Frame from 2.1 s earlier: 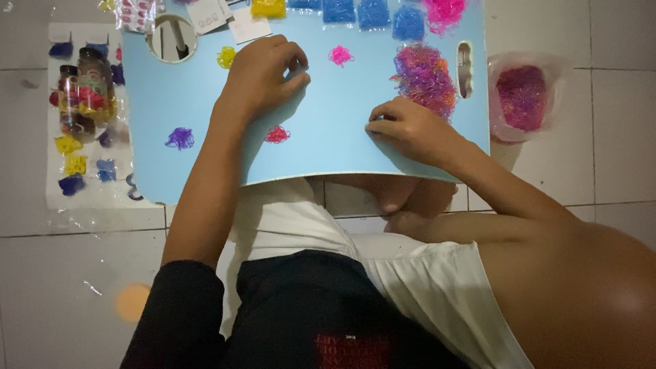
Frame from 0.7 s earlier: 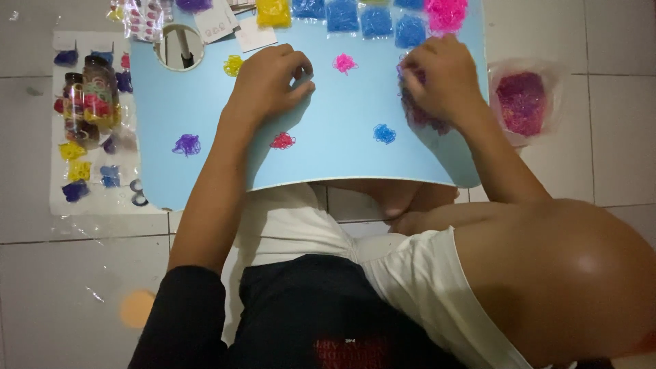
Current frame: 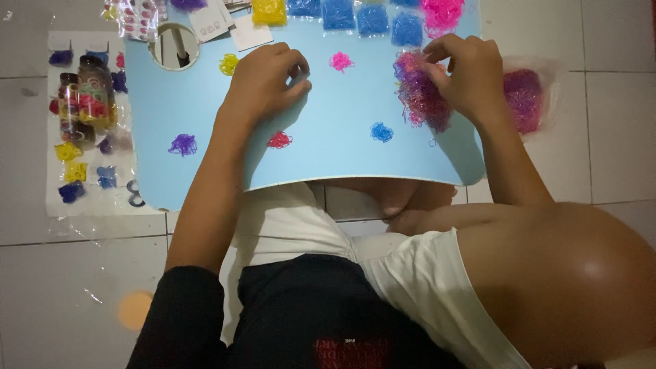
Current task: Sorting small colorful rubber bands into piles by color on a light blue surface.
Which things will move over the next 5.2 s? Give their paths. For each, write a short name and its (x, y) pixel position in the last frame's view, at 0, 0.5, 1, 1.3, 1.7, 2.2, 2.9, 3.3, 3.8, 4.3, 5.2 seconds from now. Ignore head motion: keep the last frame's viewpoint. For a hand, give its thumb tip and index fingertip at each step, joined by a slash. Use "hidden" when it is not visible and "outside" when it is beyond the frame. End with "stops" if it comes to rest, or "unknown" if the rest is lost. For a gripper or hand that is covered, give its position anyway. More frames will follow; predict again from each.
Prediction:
red rubber band: hidden (384, 86) (359, 112) (360, 112) (328, 80) (275, 135) hidden hidden hidden hidden hidden
left hand: (304, 85)/(303, 73) (324, 94)/(330, 80) (351, 111)/(351, 108) (349, 111)/(347, 110) (323, 79)/(320, 78) (267, 135)/(265, 134) (290, 139)/(293, 137) (282, 142)/(286, 143) stops
right hand: (425, 65)/(429, 52) (389, 89)/(391, 76) (364, 108)/(368, 106) (370, 105)/(372, 106) (378, 100)/(372, 98) (384, 104)/(372, 97) (389, 111)/(376, 101) (437, 68)/(428, 59) (412, 78)/(410, 65) (388, 71)/(396, 61) (369, 77)/(367, 69)

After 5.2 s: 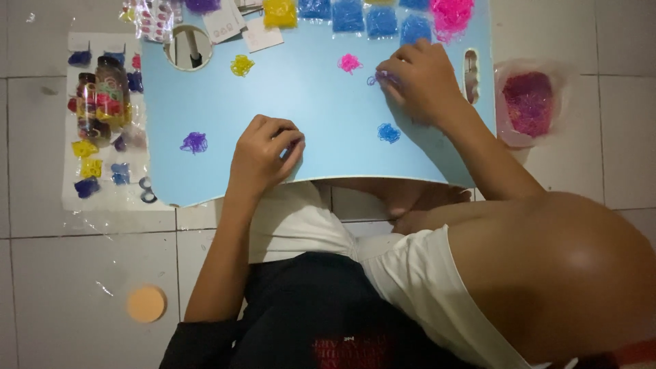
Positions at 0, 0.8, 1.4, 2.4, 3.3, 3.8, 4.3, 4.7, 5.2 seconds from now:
purple rubber band: (373, 80) (378, 81) (376, 80) (380, 73) (189, 135) hidden hidden hidden hidden
left hand: (297, 141)/(299, 138) (298, 142)/(299, 139) (377, 91)/(378, 76) (373, 74)/(373, 69) (177, 136)/(177, 132) (184, 138)/(185, 136) (184, 136)/(186, 141) (189, 134)/(176, 132) (190, 134)/(179, 132)
right hand: (383, 78)/(380, 70) (383, 79)/(380, 77) (385, 84)/(384, 74) (401, 73)/(398, 59) (416, 103)/(399, 102) (414, 114)/(412, 109) (436, 79)/(437, 73) (416, 93)/(413, 88) (412, 99)/(411, 92)

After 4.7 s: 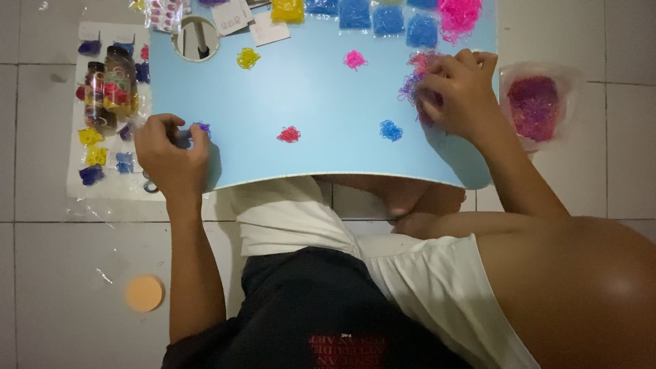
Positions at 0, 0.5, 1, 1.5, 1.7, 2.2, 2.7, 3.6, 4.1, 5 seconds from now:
yellow rubber band: hidden hidden hidden hidden hidden hidden (425, 78) (416, 89) (260, 43) hidden
left hand: (194, 127)/(181, 124) (195, 127)/(184, 125) (195, 127)/(185, 124) (194, 127)/(185, 125) (194, 126)/(185, 125) (195, 127)/(185, 125) (197, 123)/(184, 115) (413, 92)/(411, 89) (261, 45)/(259, 39) (318, 83)/(317, 75)
right hand: (424, 94)/(421, 89) (420, 100)/(419, 93) (421, 96)/(421, 92) (422, 86)/(426, 75) (427, 88)/(425, 80) (420, 89)/(421, 86) (429, 81)/(427, 81) (419, 95)/(420, 86) (426, 94)/(427, 83) (437, 89)/(431, 75)

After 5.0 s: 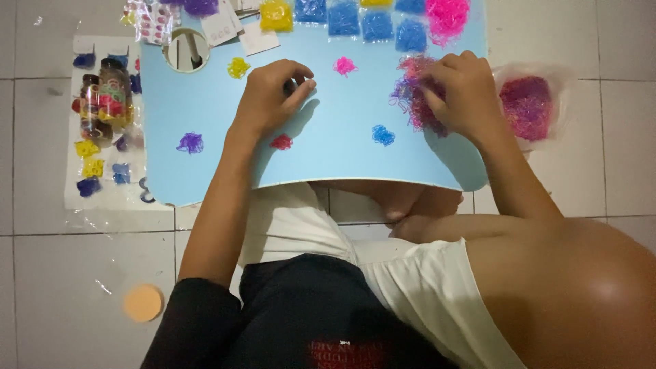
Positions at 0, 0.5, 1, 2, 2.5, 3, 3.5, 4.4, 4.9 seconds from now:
pink rubber band: hidden hidden hidden hidden hidden hidden (399, 63) (354, 53) (345, 58)
right hand: (429, 89)/(422, 76) (412, 106)/(413, 98) (424, 84)/(421, 72) (407, 66)/(410, 61) (404, 61)/(407, 55) (406, 66)/(407, 60) (410, 68)/(403, 61) (362, 54)/(357, 51) (357, 70)/(344, 53)

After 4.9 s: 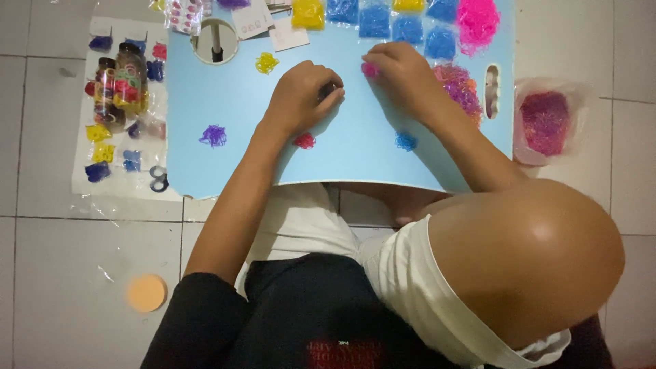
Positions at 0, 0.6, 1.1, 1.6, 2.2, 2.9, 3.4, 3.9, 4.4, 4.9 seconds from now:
blue rubber band: hidden hidden hidden hidden hidden (411, 93) (397, 127) (394, 143) hidden hidden
right hand: (377, 75)/(365, 58) (373, 82)/(368, 59) (385, 77)/(375, 54) (414, 70)/(393, 57) (431, 85)/(421, 84) (417, 91)/(414, 83) (409, 124)/(404, 122) (405, 151)/(395, 141) (436, 114)/(430, 105) (426, 114)/(429, 109)

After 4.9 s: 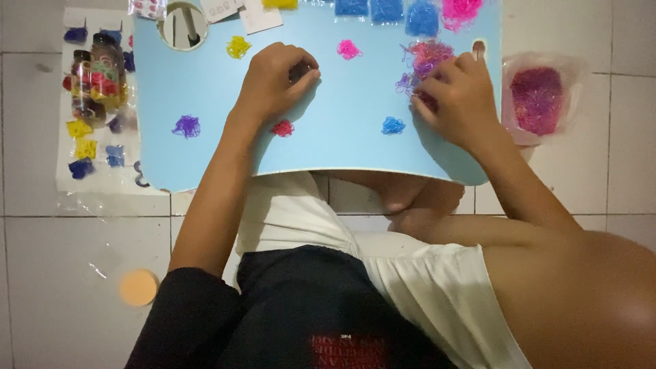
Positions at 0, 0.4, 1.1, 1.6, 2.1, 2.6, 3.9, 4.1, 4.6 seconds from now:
red rubber band: hidden (395, 99) (371, 124) (371, 126) (292, 110) (287, 125) hidden hidden hidden
small thin rubber band: hidden hidden hidden hidden hidden hidden (399, 100) (387, 119) (384, 132)
left hand: (314, 76)/(313, 69) (319, 89)/(327, 77) (370, 123)/(368, 115) (368, 125)/(367, 124) (290, 113)/(290, 108) (284, 128)/(282, 123) (318, 141)/(325, 116) (359, 147)/(362, 129) (381, 130)/(380, 129)
right hand: (417, 96)/(420, 89) (398, 101)/(399, 96) (377, 122)/(379, 119) (377, 123)/(378, 118) (378, 123)/(377, 86) (383, 122)/(381, 86) (402, 103)/(402, 97) (389, 117)/(390, 116) (383, 135)/(386, 122)

